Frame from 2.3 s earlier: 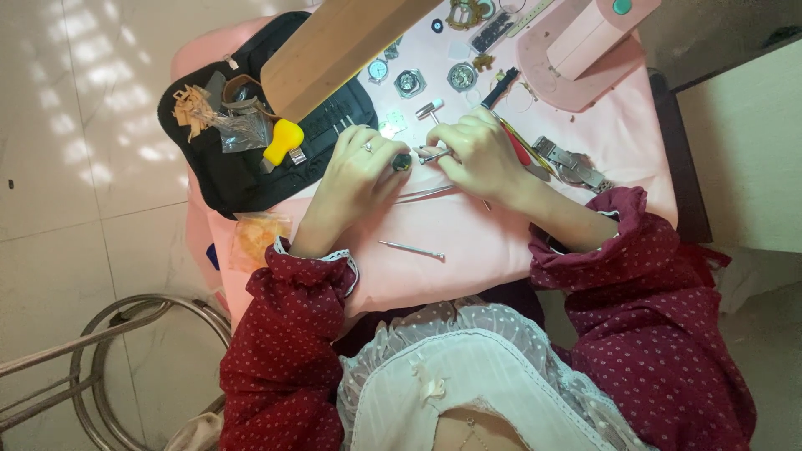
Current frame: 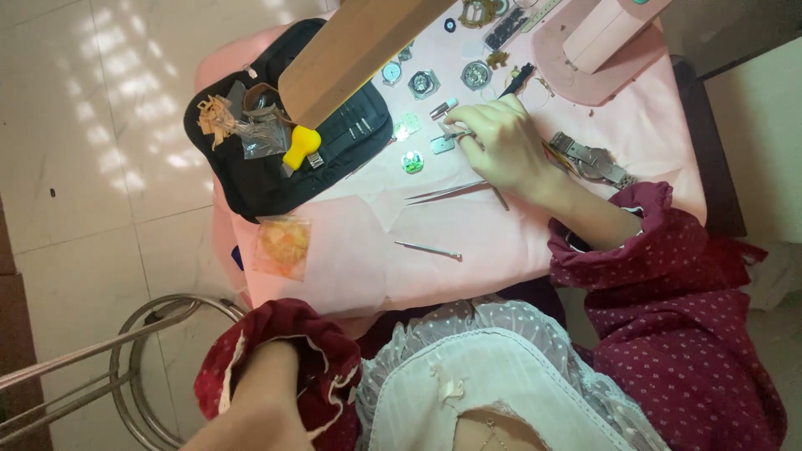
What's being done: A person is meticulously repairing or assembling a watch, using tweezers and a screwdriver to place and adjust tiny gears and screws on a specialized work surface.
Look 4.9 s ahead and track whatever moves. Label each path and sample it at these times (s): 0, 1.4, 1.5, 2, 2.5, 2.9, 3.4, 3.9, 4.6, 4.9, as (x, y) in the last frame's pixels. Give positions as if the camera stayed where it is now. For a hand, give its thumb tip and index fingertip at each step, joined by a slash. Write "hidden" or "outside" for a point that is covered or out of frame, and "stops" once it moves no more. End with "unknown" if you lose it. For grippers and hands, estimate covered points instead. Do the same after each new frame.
round green watch movement: (412, 162) (421, 167) (421, 167) (423, 163) (428, 161) stops
left hand: outside (417, 187)/(418, 153) (417, 187)/(418, 153) (415, 186)/(420, 150) (415, 179)/(422, 147) (415, 178)/(423, 146) (415, 179)/(423, 146) (414, 173)/(425, 145) (421, 176)/(431, 148) (421, 176)/(429, 147)
right hand: (456, 133)/(447, 123) (452, 149)/(444, 131) (450, 154)/(446, 134) (449, 158)/(453, 138) (453, 153)/(455, 142) (451, 147)/(452, 135) (454, 137)/(447, 125) (450, 118)/(447, 105) (442, 134)/(441, 140) (441, 134)/(441, 139)

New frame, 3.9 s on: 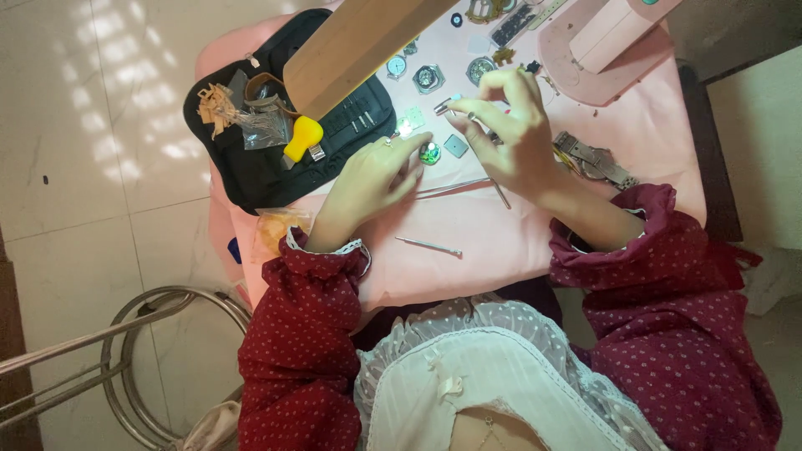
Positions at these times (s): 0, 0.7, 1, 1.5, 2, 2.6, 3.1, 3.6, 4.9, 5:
thin silver screwdriver: (465, 118) (454, 131) (454, 132) (452, 133) (484, 109) (480, 123) (475, 124) (475, 126) (468, 101) (468, 101)
short metal watch band piece: (317, 153) (317, 153) (317, 153) (317, 153) (317, 153) (310, 152) hidden hidden (381, 202) (394, 203)
left hand: (416, 169)/(428, 140) (423, 171)/(434, 144) (423, 172)/(432, 143) (424, 172)/(433, 144) (316, 143)/(298, 150) (326, 148)/(292, 132) (313, 127)/(303, 135) (326, 139)/(304, 117) (380, 195)/(400, 195) (389, 200)/(407, 198)
right hand: (455, 113)/(452, 100) (446, 129)/(445, 135) (445, 130)/(444, 134) (443, 133)/(445, 137) (466, 103)/(466, 99) (457, 127)/(464, 96) (454, 134)/(462, 103) (452, 135)/(462, 102) (410, 172)/(406, 142) (414, 167)/(409, 134)

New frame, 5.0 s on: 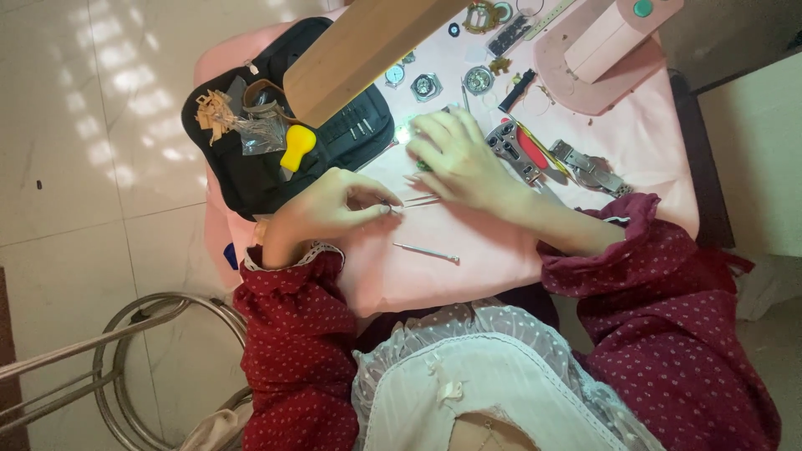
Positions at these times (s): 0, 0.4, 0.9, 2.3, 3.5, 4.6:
short metal watch band piece: (393, 209) (386, 195) (383, 185) (388, 183) (385, 180) (414, 185)
left hand: (388, 207)/(405, 204) (392, 199)/(399, 198) (392, 187)/(389, 190) (367, 169)/(389, 161) (384, 169)/(402, 171) (414, 199)/(424, 172)
right hand: (413, 174)/(408, 141) (553, 55)/outside (587, 63)/outside (403, 162)/(411, 153) (416, 157)/(413, 154) (414, 171)/(417, 160)

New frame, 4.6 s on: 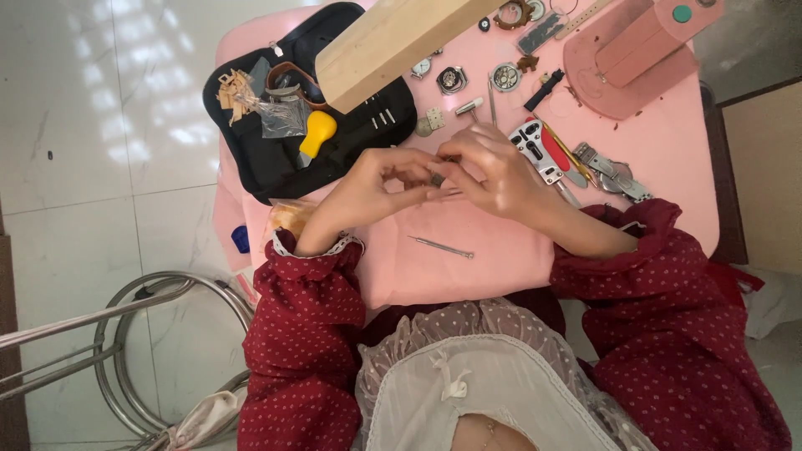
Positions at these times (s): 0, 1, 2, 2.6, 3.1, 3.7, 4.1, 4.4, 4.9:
round green watch movement: (449, 158) (449, 158) (449, 158) (454, 140) (458, 127) stops
short metal watch band piece: (436, 179) (450, 157) (441, 145) (411, 159) (437, 197) (425, 228) (421, 217) (424, 210) (424, 209)
thin silver screwdriver with round cap: hidden hidden hidden (411, 180) (438, 149) (427, 161) (443, 174) (442, 177) (427, 164)
left hand: (435, 194)/(448, 166) (434, 176)/(452, 142) (430, 149)/(429, 133) (415, 144)/(413, 112) (454, 194)/(457, 174) (451, 220)/(458, 202) (432, 209)/(439, 197) (423, 208)/(428, 193) (417, 207)/(417, 197)
right hand: (436, 165)/(439, 155) (470, 141)/(471, 138) (440, 149)/(447, 135) (427, 178)/(435, 173) (457, 143)/(456, 141) (452, 161)/(449, 153) (449, 157)/(452, 152) (439, 169)/(449, 154) (445, 169)/(449, 163)

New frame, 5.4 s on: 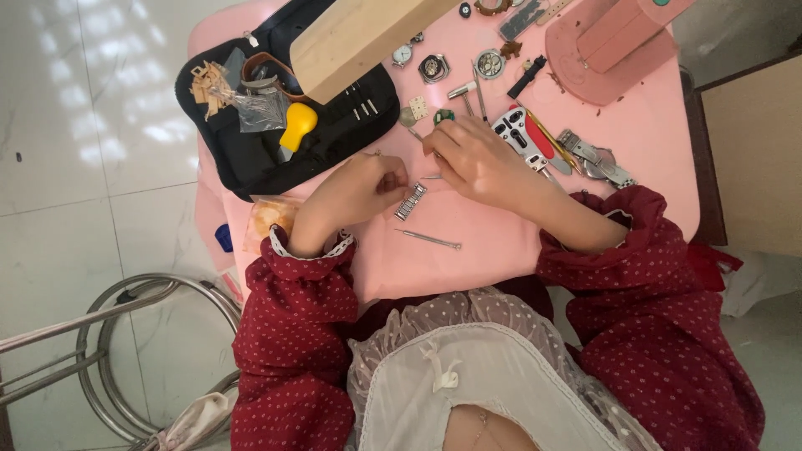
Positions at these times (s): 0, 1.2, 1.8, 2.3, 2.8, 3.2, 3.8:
thin silver screwdriver with round cap: (420, 138) (416, 127) (424, 156) (435, 164) stops
right hand: (431, 158)/(433, 152) (433, 157)/(424, 151) (425, 165)/(424, 161) (431, 154)/(427, 159) (421, 167)/(421, 168) stops

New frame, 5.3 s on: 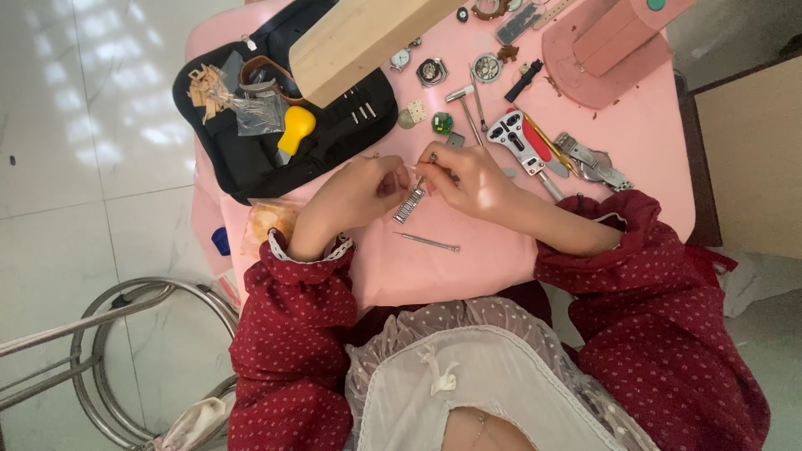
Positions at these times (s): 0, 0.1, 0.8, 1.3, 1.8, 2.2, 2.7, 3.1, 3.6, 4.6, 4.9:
small watchmaker's hammer: (479, 138) (479, 138) (479, 138) (479, 138) (479, 138) (479, 138) (479, 138) (479, 138) (496, 146) (500, 143) (500, 139)
left hand: (401, 196)/(405, 187) (403, 191)/(408, 176) (428, 175)/(444, 163) (428, 176)/(440, 167) (427, 172)/(437, 161) (427, 173)/(430, 167) (417, 174)/(417, 172) (419, 178)/(418, 175) stops
right hand: (420, 165)/(422, 175) (421, 166)/(423, 177) (423, 177)/(429, 184) (419, 179)/(431, 185) (415, 180)/(427, 183) (416, 181)/(427, 184) (465, 143)/(473, 135) (469, 157)/(480, 148) (476, 159)/(488, 139) (495, 172)/(484, 144) (498, 161)/(484, 138)

